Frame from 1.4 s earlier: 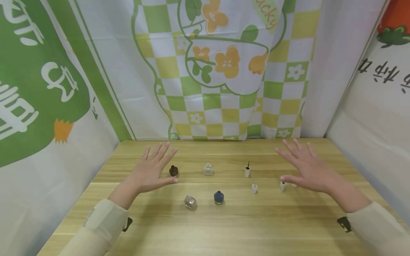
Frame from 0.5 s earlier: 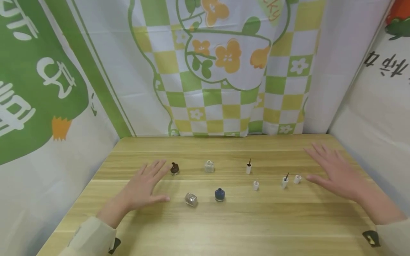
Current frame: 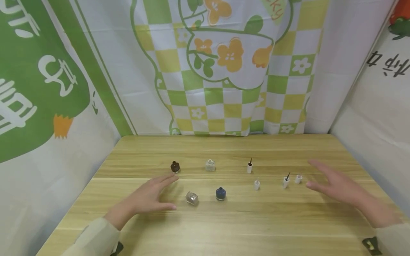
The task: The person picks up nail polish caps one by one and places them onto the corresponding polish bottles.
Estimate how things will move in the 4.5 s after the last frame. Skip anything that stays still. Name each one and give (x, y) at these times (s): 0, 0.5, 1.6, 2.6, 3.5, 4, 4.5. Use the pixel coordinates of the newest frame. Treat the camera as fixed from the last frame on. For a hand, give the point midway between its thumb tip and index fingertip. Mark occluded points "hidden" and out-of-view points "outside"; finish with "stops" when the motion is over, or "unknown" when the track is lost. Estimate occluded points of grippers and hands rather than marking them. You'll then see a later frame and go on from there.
glitter nail polish bottle: (192, 198) (192, 198) (192, 198) (191, 198) (190, 190) (191, 189) (196, 188)
white cap with pale brush: (299, 179) (299, 179) (297, 179) (301, 178) (311, 172) (307, 169) (295, 169)
left hand: (173, 189) (180, 191) (187, 199) (187, 199) (186, 192) (185, 191) (190, 189)
right hand: (300, 171) (294, 176) (286, 181) (290, 179) (299, 173) (296, 169) (284, 170)

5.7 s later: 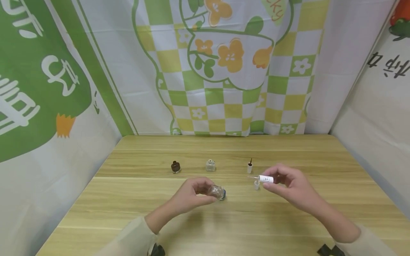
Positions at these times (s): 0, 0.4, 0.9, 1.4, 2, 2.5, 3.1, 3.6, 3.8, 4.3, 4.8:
glitter nail polish bottle: (217, 191) (221, 192) (225, 195) (227, 196) (228, 197) stops
white cap with pale brush: (266, 179) (260, 183) (253, 187) (250, 190) (251, 190) (251, 190) (248, 191) (242, 193) stops
left hand: (211, 193) (215, 194) (220, 196) (222, 198) (223, 199) stops
right hand: (257, 180) (251, 184) (245, 188) (241, 191) (242, 191) (242, 191) (239, 192) (233, 194) stops

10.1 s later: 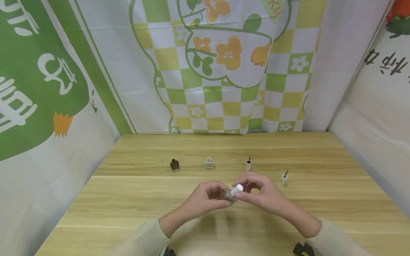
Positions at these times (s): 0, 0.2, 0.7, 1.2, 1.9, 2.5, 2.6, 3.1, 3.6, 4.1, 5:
glitter nail polish bottle: (229, 196) (229, 196) (229, 195) (229, 195) (229, 196) (229, 195) (229, 195) (229, 194) (216, 190) (203, 185) (175, 181)
white cap with pale brush: (237, 190) (237, 190) (236, 189) (237, 189) (237, 190) (237, 189) (237, 189) (235, 187) (218, 182) (203, 178) (172, 175)
left hand: (224, 198) (225, 198) (224, 197) (224, 197) (225, 198) (224, 198) (224, 198) (224, 196) (210, 190) (199, 187) (170, 182)
right hand: (229, 189) (229, 190) (229, 189) (228, 189) (228, 191) (228, 190) (228, 189) (229, 186) (243, 179) (253, 177) (253, 178)

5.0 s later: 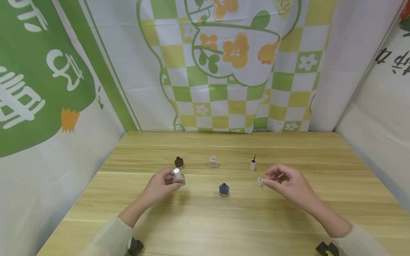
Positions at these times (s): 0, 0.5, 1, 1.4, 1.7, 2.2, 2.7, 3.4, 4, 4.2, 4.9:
glitter nail polish bottle: (179, 179) (167, 176) (160, 172) (157, 171) (159, 172) stops
white cap with pale brush: (177, 173) (165, 170) (157, 166) stops
left hand: (174, 180) (164, 176) (156, 172) (154, 172) (155, 172) (156, 173) (156, 174) (156, 173) (152, 161) (154, 159) (184, 166)
right hand: (258, 177) (273, 177) (286, 175) (289, 175) (285, 176) (282, 179) (281, 181) (279, 181) (279, 181) (280, 181) (283, 179)

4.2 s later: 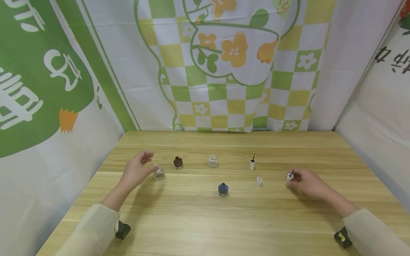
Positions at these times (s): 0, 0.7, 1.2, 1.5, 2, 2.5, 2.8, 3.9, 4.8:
white cap with dark blue brush: (290, 178) (294, 175) (292, 175) (291, 178) (286, 183) (283, 186) (280, 187) (275, 188) (268, 190)
left hand: (153, 159) (182, 166) (201, 176) (207, 180) (216, 186) (219, 189) (218, 190) (217, 189) (218, 193)
right hand: (279, 180) (283, 178) (281, 179) (279, 180) (275, 186) (271, 188) (269, 190) (264, 191) (259, 191)

